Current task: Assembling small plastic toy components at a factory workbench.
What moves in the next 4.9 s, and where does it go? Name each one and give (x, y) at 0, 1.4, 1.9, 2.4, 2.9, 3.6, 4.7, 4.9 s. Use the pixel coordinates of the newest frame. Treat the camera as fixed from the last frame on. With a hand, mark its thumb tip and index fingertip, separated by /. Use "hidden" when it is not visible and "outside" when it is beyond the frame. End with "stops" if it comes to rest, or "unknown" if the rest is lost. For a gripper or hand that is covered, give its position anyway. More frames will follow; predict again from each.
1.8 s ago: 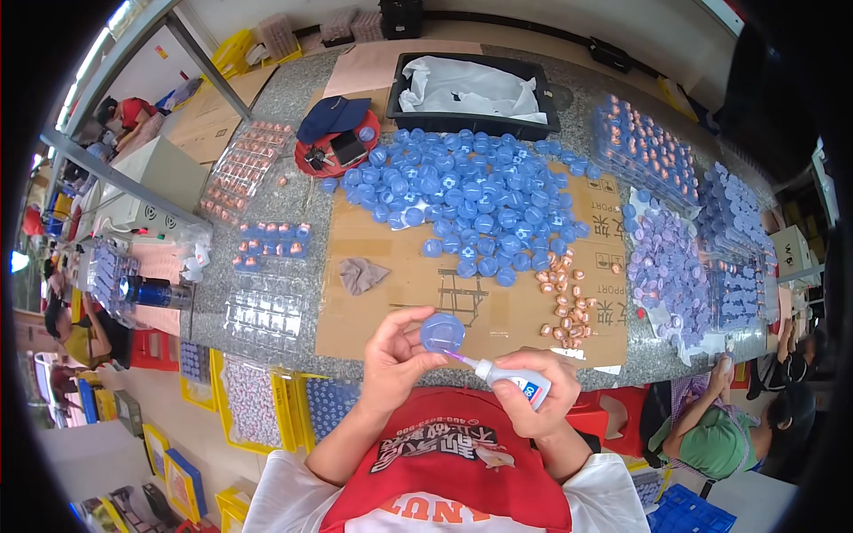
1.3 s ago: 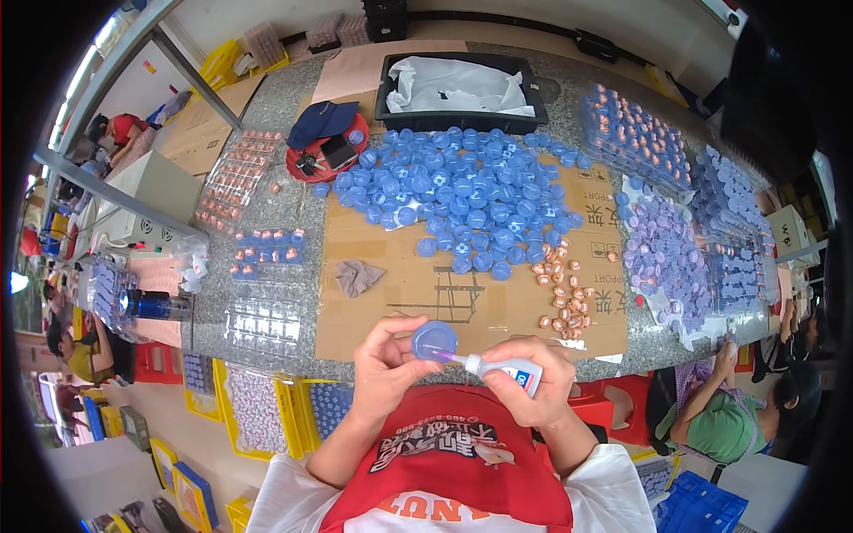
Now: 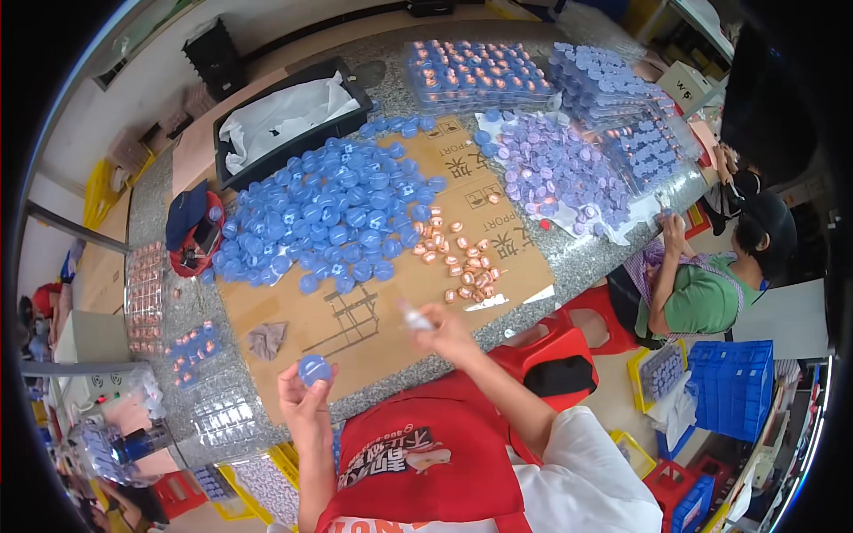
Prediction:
white glue bottle with purple nozzle: (417, 320) (394, 294) (355, 395) (390, 385) (360, 386) (312, 386) (381, 353) (391, 345)
round blue plastic toy base: (315, 370) (317, 378) (330, 374) (350, 381) (336, 370) (291, 382) (198, 378) (198, 378)
small orange and white toy figure: hidden hidden (321, 384) (353, 383) (328, 386) (291, 390) (197, 377) (197, 377)
left hand: (321, 382)/(299, 364) (320, 393)/(302, 366) (337, 390)/(317, 361) (374, 375)/(365, 357) (342, 357)/(333, 330) (287, 399)/(277, 364) (301, 292)/(283, 289) (323, 286)/(303, 283)
right hand: (411, 329)/(415, 318) (393, 297)/(402, 294) (337, 387)/(323, 378) (374, 376)/(363, 367) (336, 364)/(335, 348) (285, 412)/(279, 354) (369, 366)/(373, 347) (385, 356)/(388, 337)

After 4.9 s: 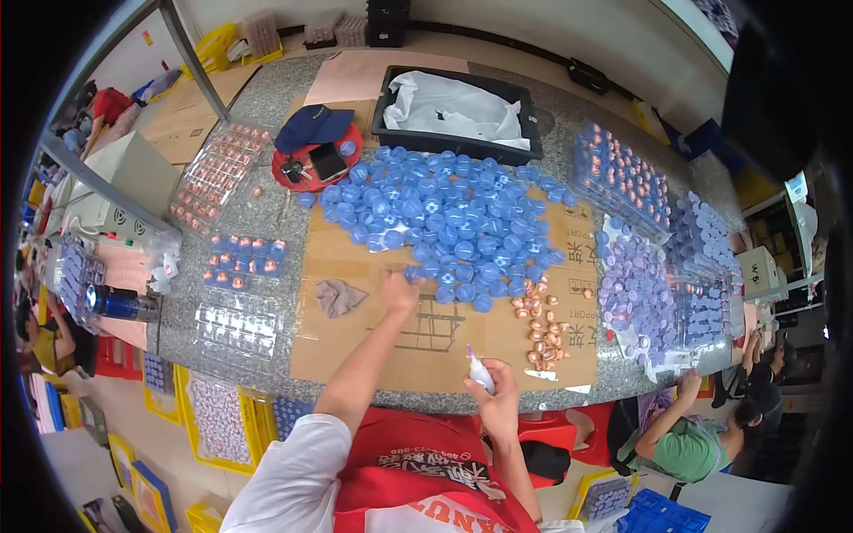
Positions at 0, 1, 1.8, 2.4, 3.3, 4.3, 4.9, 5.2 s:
white glue bottle with purple nozzle: (480, 373) (493, 400) (504, 411) (503, 368) (485, 355) (460, 394) (495, 381) (478, 376)
round blue plastic toy base: (413, 273) (423, 381) (422, 374) (413, 354) (427, 366) (429, 366) (465, 366) (462, 359)
small orange and white toy figure: hidden hidden hidden hidden hidden (436, 369) (459, 366) (457, 362)
left hand: (421, 281)/(402, 265) (424, 399)/(426, 352) (424, 393)/(421, 343) (419, 368)/(411, 336) (428, 377)/(420, 344) (430, 375)/(433, 343) (456, 369)/(464, 349) (460, 378)/(458, 342)
right hand: (469, 380)/(480, 365) (478, 401)/(482, 386) (486, 405)/(497, 394) (499, 377)/(505, 366) (482, 352)/(486, 344) (448, 377)/(447, 366) (465, 383)/(475, 351) (450, 383)/(471, 343)

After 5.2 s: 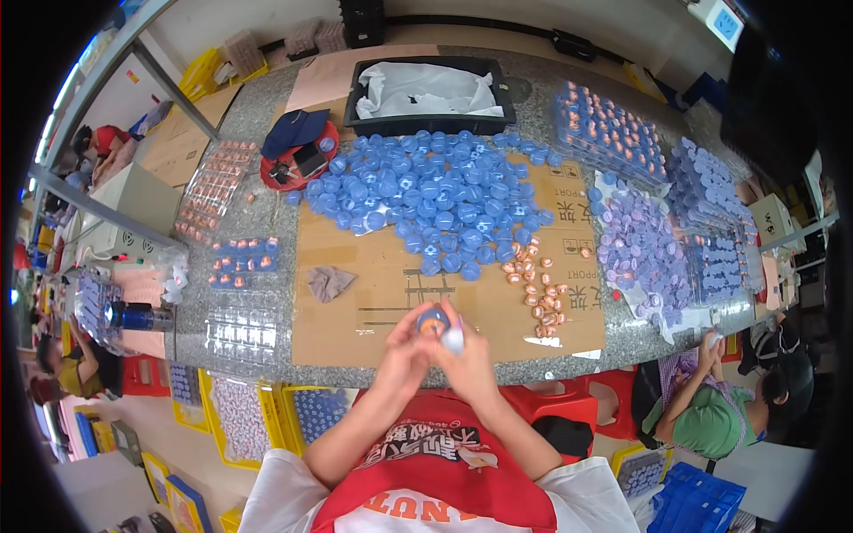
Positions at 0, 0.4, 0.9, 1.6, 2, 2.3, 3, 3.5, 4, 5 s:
white glue bottle with purple nozzle: (453, 340) (424, 342) (391, 328) (430, 347) (475, 324) (481, 308) (464, 348) (457, 370) (468, 382) (539, 333)
round blue plastic toy base: (432, 322) (387, 324) (342, 319) (259, 261) (256, 268) (254, 272) (249, 283) stops
round blue plastic toy base: hidden hidden hidden hidden hidden (403, 272) (388, 315) (383, 330) (387, 342) (410, 336)
small orange and white toy figure: (431, 328) (386, 330) (342, 325) (258, 259) (255, 266) (253, 271) (249, 282) stops
left hand: (432, 343)/(430, 308) (399, 338)/(399, 301) (370, 327)/(372, 302) (282, 251)/(266, 257) (421, 267)/(412, 253) (405, 284)/(393, 255) (393, 335)/(382, 286) (390, 354)/(380, 302) (394, 364)/(382, 315) (412, 351)/(407, 319)
right hand: (423, 349)/(444, 307) (391, 342)/(412, 297) (362, 324)/(369, 304) (405, 344)/(415, 333) (462, 330)/(479, 313) (466, 318)/(475, 293) (440, 347)/(448, 330) (432, 363)/(439, 348) (444, 374)/(453, 363) (525, 334)/(539, 329)

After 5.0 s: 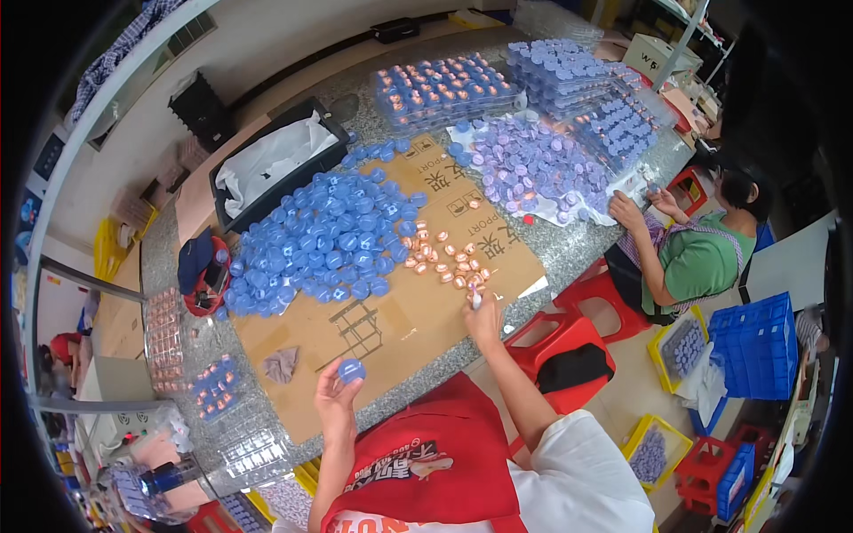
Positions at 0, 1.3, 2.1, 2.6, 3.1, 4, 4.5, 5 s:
white glue bottle with purple nozzle: (476, 298) (375, 402) (366, 363) (361, 338) (354, 347) (353, 381) (406, 363) (375, 338)
round blue plastic toy base: (350, 372) (345, 375) hidden hidden hidden (232, 399) (235, 392) (235, 392)
round blue plastic toy base: hidden hidden hidden hidden hidden hidden (334, 291) (305, 341)
small orange and white toy figure: hidden (350, 374) hidden hidden hidden (232, 397) stops
left hand: (359, 382)/(341, 359) (369, 380)/(356, 355) (377, 335)/(385, 324) (373, 341)/(378, 323) (351, 356)/(353, 332) (246, 388)/(239, 393) (341, 289)/(325, 293) (302, 353)/(292, 323)
right hand: (463, 307)/(474, 295) (376, 387)/(365, 376) (355, 365)/(361, 348) (338, 363)/(346, 332) (339, 363)/(345, 346) (336, 390)/(344, 376) (394, 373)/(394, 356) (367, 354)/(367, 326)

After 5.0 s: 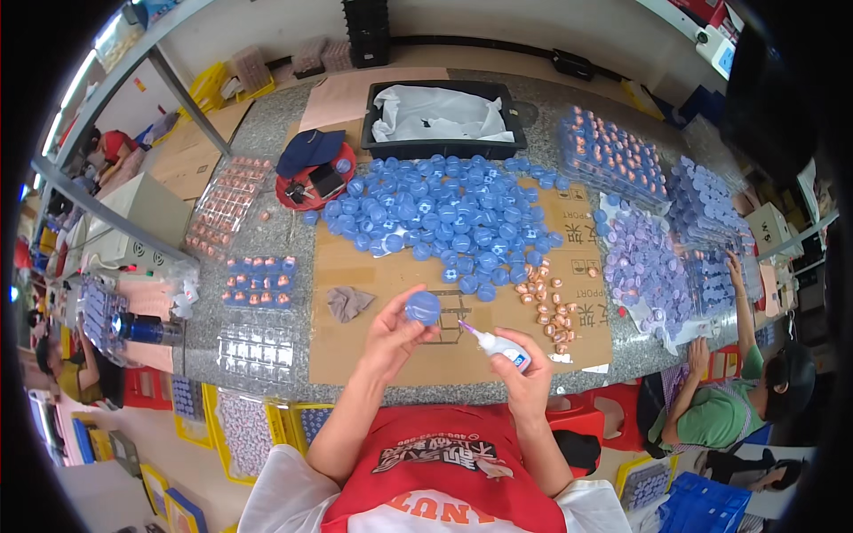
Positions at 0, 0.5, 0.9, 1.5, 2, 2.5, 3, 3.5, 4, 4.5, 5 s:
white glue bottle with purple nozzle: (503, 348) (523, 358) (516, 371) (502, 364) (505, 367) (503, 386) (547, 351) (537, 342) (493, 351) (492, 379) (501, 366)
round blue plastic toy base: (422, 308) (418, 323) (435, 331) (438, 336) (458, 339) (464, 334) (467, 326) (472, 331) (477, 336) (494, 349) (505, 348)
left hand: (417, 319)/(415, 283) (432, 334)/(414, 287) (439, 351)/(427, 304) (437, 362)/(430, 319) (438, 363)/(428, 321) (426, 353)/(415, 319) (428, 336)/(421, 305) (440, 325)/(432, 301) (437, 335)/(432, 303) (465, 355)/(465, 323) (467, 353)/(468, 326)
right hand: (488, 358)/(499, 333) (505, 362)/(523, 333) (498, 369)/(505, 351) (481, 365)/(486, 349) (485, 365)/(496, 350) (484, 380)/(492, 369) (530, 350)/(537, 344) (536, 345)/(542, 347) (492, 349)/(492, 345) (482, 360)/(481, 347) (482, 356)/(482, 336)

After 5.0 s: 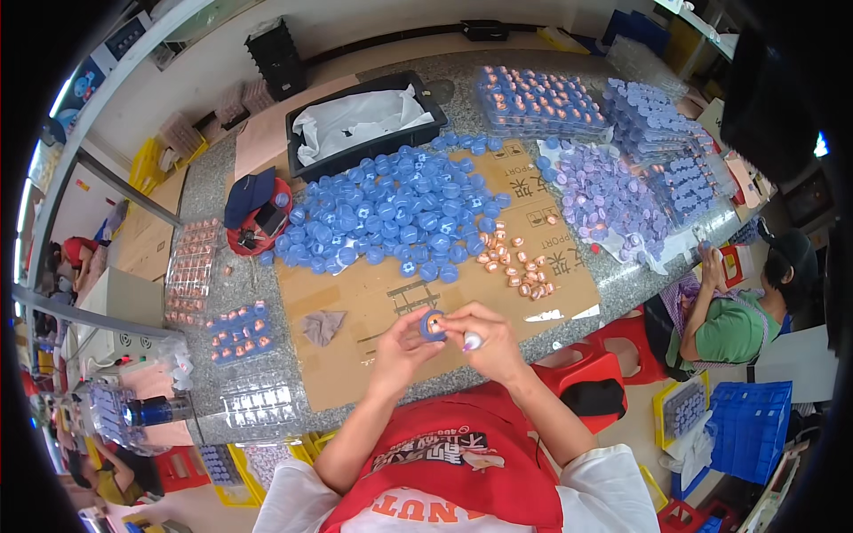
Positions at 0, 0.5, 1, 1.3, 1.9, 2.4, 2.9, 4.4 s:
white glue bottle with purple nozzle: (472, 341) (480, 345) (457, 340) (447, 336) (420, 349) (452, 348) (469, 317) (466, 354)
round blue plastic toy base: (433, 325) (482, 331) (404, 336) (297, 380) (238, 374) (216, 371) stops
round blue plastic toy base: hidden hidden hidden hidden hidden (408, 267) (421, 280) (403, 348)
small orange and white toy figure: (436, 324) (470, 334) (408, 342) (305, 385) (239, 375) (215, 370) stops
left hand: (435, 339)/(430, 312) (438, 337)/(445, 315) (430, 339)/(425, 307) (420, 345)/(418, 318) (213, 379)/(216, 385) (403, 271)/(384, 260) (399, 268)/(391, 259) (411, 367)/(392, 320)
right hand: (449, 338)/(442, 318) (441, 356)/(457, 313) (418, 349)/(431, 305) (408, 342)/(412, 318) (386, 359)/(393, 350) (436, 355)/(440, 338) (461, 329)/(474, 309) (447, 363)/(448, 345)

